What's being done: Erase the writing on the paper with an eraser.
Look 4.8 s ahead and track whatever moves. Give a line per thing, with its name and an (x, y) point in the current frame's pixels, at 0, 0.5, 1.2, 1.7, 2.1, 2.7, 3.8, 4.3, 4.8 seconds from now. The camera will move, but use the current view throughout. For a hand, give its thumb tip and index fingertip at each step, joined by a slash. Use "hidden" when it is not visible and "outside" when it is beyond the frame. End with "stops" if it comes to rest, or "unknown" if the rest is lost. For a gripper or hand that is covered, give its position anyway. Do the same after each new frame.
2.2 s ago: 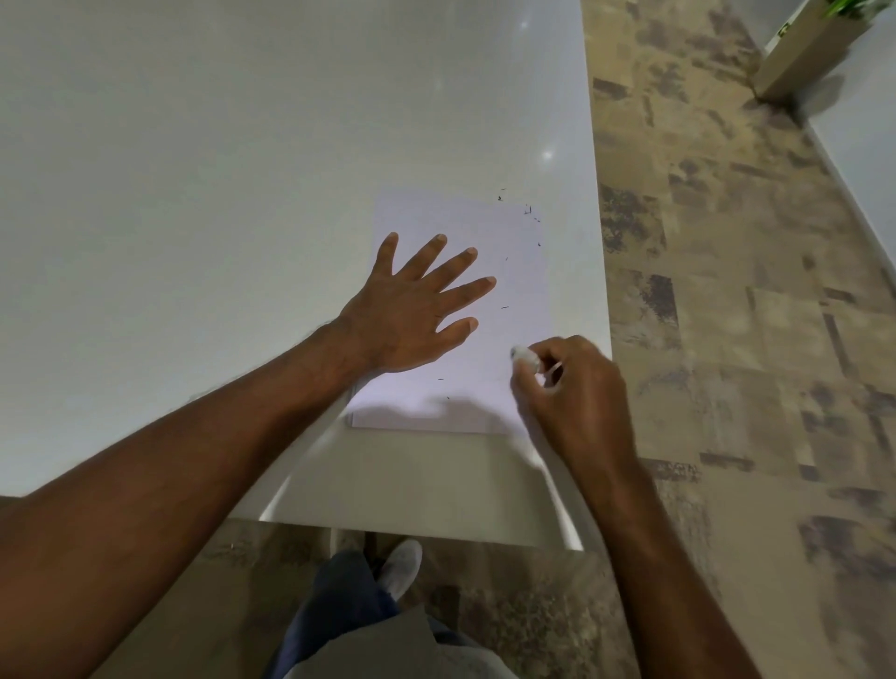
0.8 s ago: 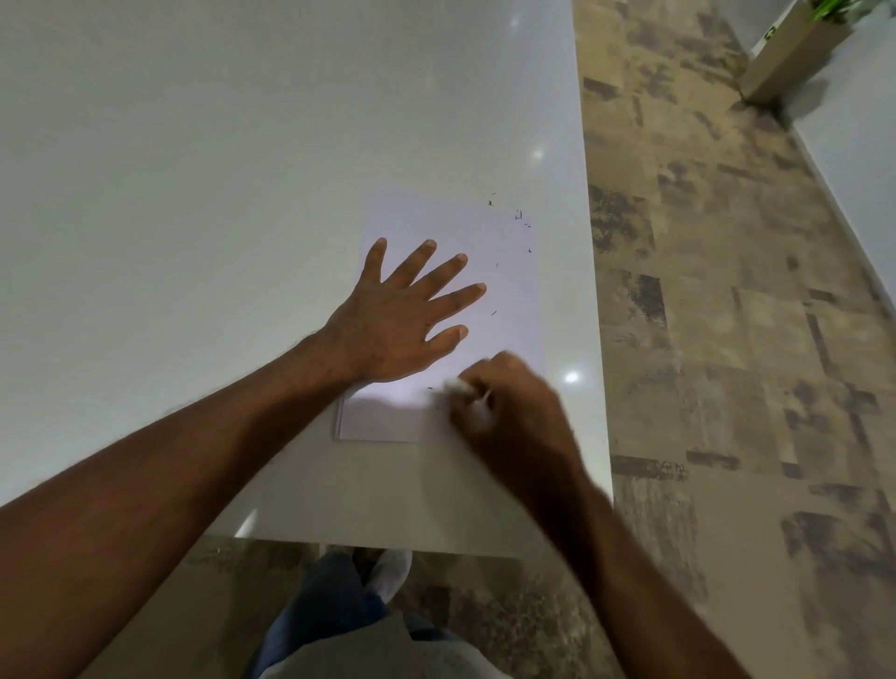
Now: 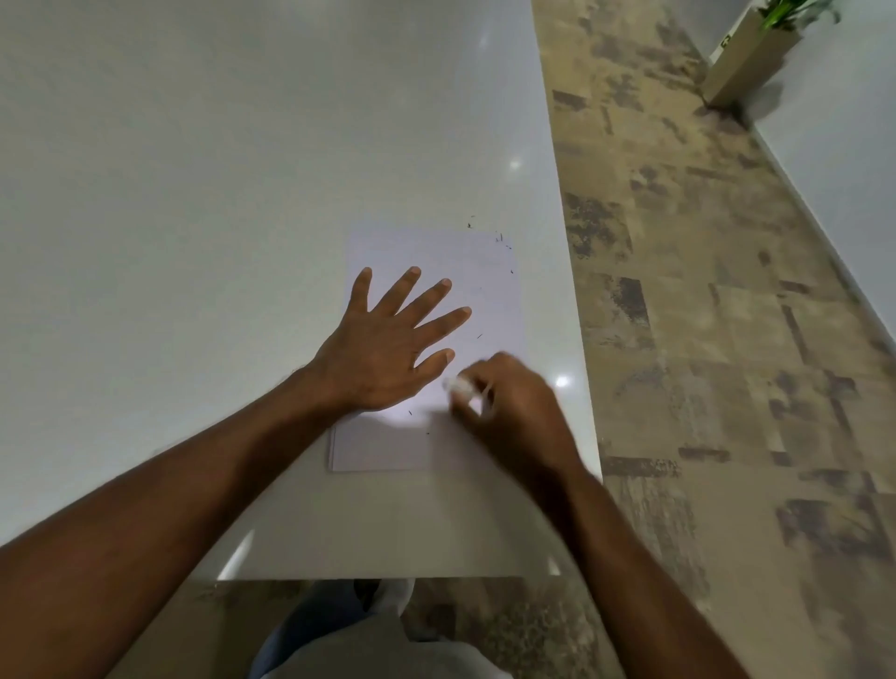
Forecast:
small white eraser: (461, 386) (486, 370) (488, 350) (426, 436) (431, 405) (466, 337) (494, 281) (513, 232) (507, 228)
left hand: (448, 347)/(462, 302) (432, 334)/(441, 291) (433, 334)/(440, 287) (434, 336)/(443, 288) (433, 337)/(443, 290) (433, 333)/(444, 286) (399, 299)/(411, 270) stops
right hand: (455, 384)/(463, 397) (477, 371)/(483, 391) (488, 342)/(488, 365) (417, 428)/(426, 430) (425, 388)/(431, 395) (457, 340)/(464, 357) (485, 287)/(474, 287) (501, 245)/(493, 250) (503, 237)/(495, 242)

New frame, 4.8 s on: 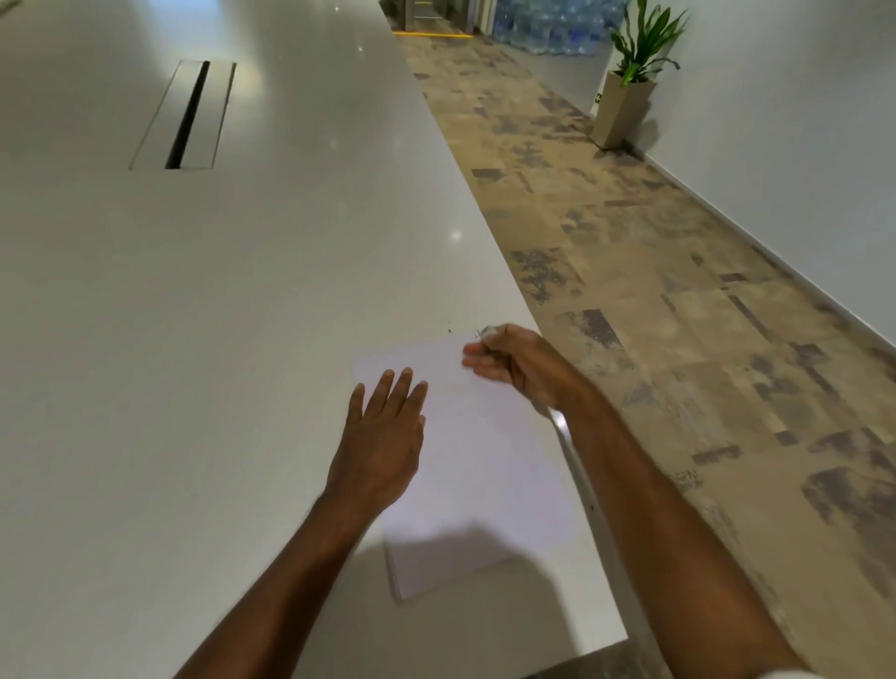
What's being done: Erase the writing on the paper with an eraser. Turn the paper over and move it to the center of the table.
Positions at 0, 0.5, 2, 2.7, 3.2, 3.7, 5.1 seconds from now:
small white eraser: (487, 332) (501, 331) (487, 425) (533, 388) (535, 362) (516, 323) (509, 325)
right hand: (485, 340)/(479, 344) (497, 332)/(492, 336) (490, 429)/(479, 435) (534, 393)/(525, 382) (533, 369)/(533, 373) (512, 328)/(514, 325) (490, 416)/(536, 405)

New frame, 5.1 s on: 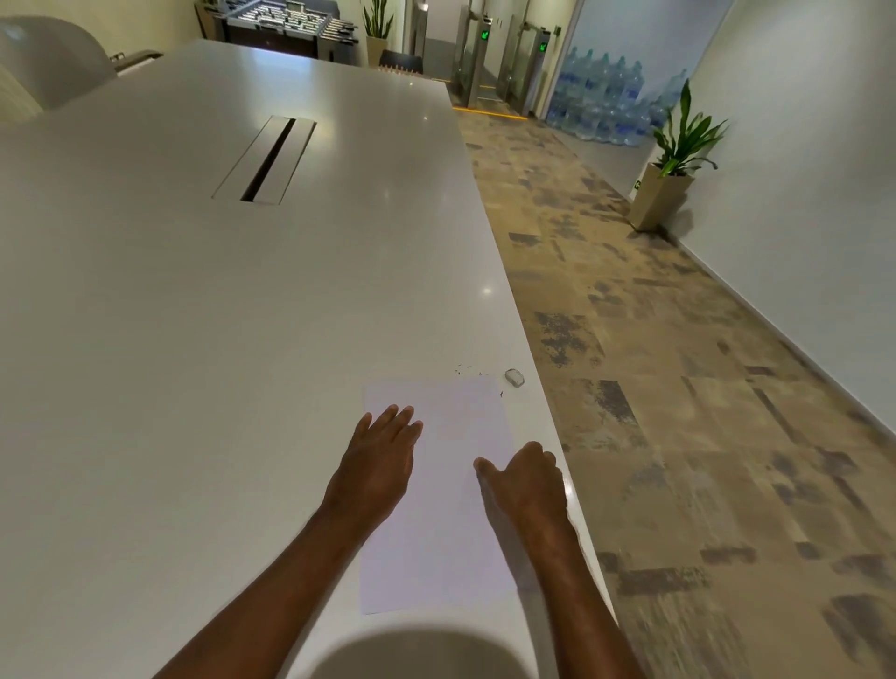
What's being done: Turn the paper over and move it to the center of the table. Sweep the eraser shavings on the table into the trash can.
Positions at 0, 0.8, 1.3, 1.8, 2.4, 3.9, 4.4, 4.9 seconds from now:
white paper sheets: (437, 483) (438, 486) (457, 445) (470, 372) (457, 392) (372, 297) stops
left hand: (400, 450)/(412, 426) (400, 446)/(413, 423) (390, 400)/(336, 367) (403, 352)/(413, 348) (398, 399)/(395, 385) (331, 333)/(329, 344) (331, 350)/(308, 338) (333, 385)/(351, 372)
right hand: (482, 456)/(527, 454) (470, 448)/(508, 448) (508, 440)/(518, 420) (514, 404)/(533, 379) (484, 426)/(492, 421) (423, 335)/(436, 327) (371, 404)/(389, 371) (361, 417)/(387, 382)

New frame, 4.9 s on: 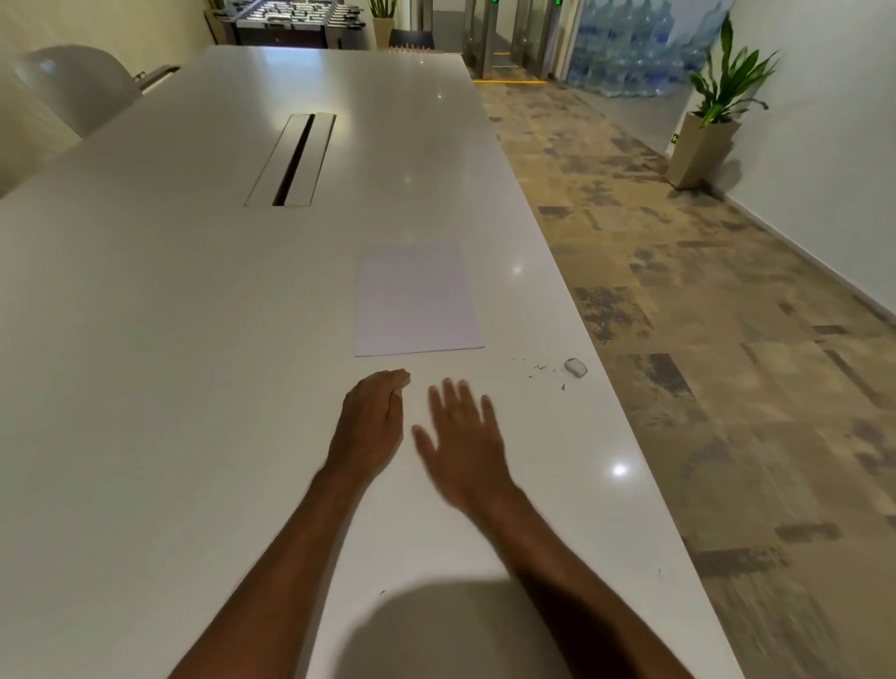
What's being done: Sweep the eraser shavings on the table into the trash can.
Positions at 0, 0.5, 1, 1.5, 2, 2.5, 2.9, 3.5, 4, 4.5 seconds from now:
left hand: (389, 391)/(406, 376) (386, 397)/(405, 378) (380, 399)/(403, 380) (381, 399)/(405, 382) (383, 398)/(405, 385) (392, 400)/(407, 385) (487, 462)/(456, 414) (475, 427)/(457, 392) (480, 432)/(454, 395) (480, 433)/(454, 395)
right hand: (422, 424)/(444, 384) (477, 403)/(508, 375) (450, 497)/(469, 447) (428, 572)/(438, 499) (450, 505)/(468, 446) (462, 499)/(484, 444) (601, 554)/(665, 525) (595, 525)/(647, 496) (551, 477)/(605, 437) (527, 428)/(564, 390)

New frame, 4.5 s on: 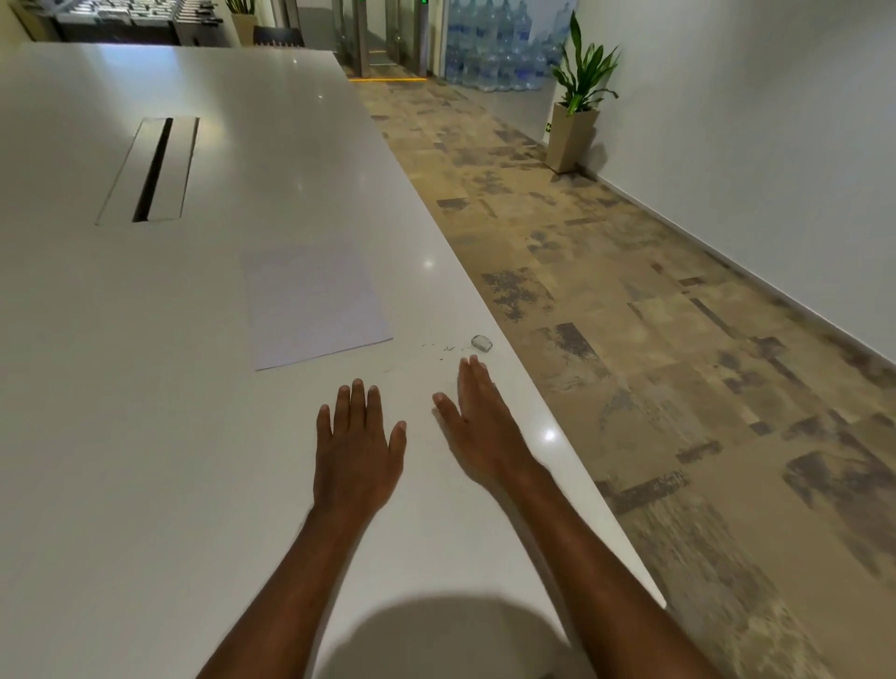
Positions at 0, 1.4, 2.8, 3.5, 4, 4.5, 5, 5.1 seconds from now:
left hand: (397, 422)/(366, 392) (431, 379)/(420, 348) (424, 343)/(404, 325) (393, 367)/(401, 355) (382, 371)/(392, 354) (385, 372)/(394, 359) stops
right hand: (440, 407)/(470, 366) (489, 321)/(484, 309) (479, 373)/(458, 343) (451, 411)/(444, 368) (411, 363)/(420, 337) (411, 361)/(430, 329) (434, 372)/(461, 339) (437, 372)/(461, 341)

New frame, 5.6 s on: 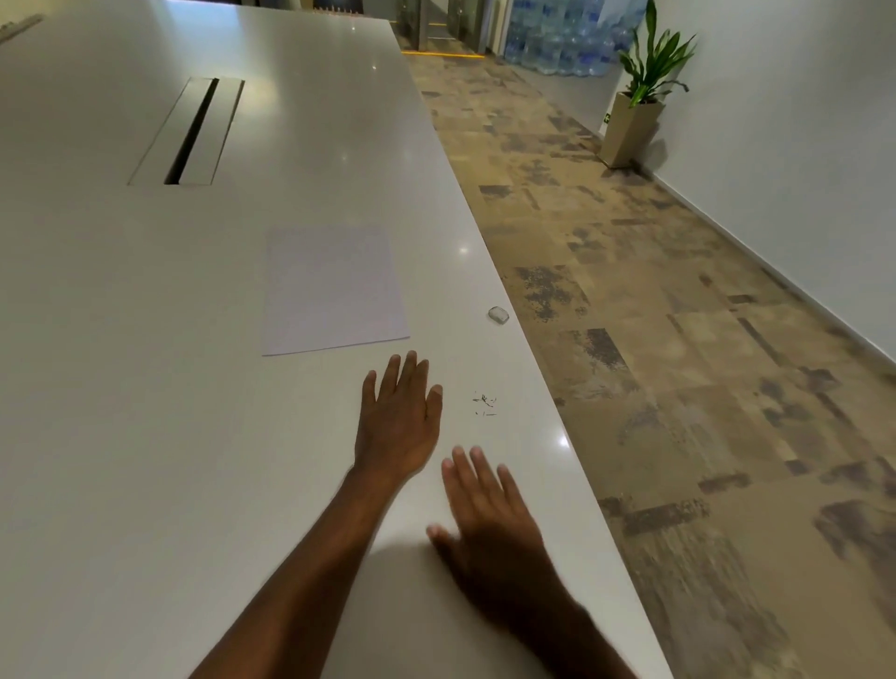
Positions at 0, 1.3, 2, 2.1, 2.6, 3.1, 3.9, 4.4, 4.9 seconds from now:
left hand: (431, 387)/(420, 359) (424, 384)/(422, 363) (475, 408)/(467, 376) (469, 407)/(467, 380) (480, 404)/(471, 403) (334, 402)/(334, 385) (313, 407)/(322, 380) (360, 418)/(349, 381) (366, 424)/(347, 386)
right hand: (430, 510)/(446, 448) (466, 376)/(497, 350) (507, 377)/(512, 355) (523, 394)/(524, 368) (484, 427)/(477, 386) (336, 593)/(335, 515) (338, 451)/(345, 403) (373, 576)/(384, 502) (465, 436)/(474, 387)

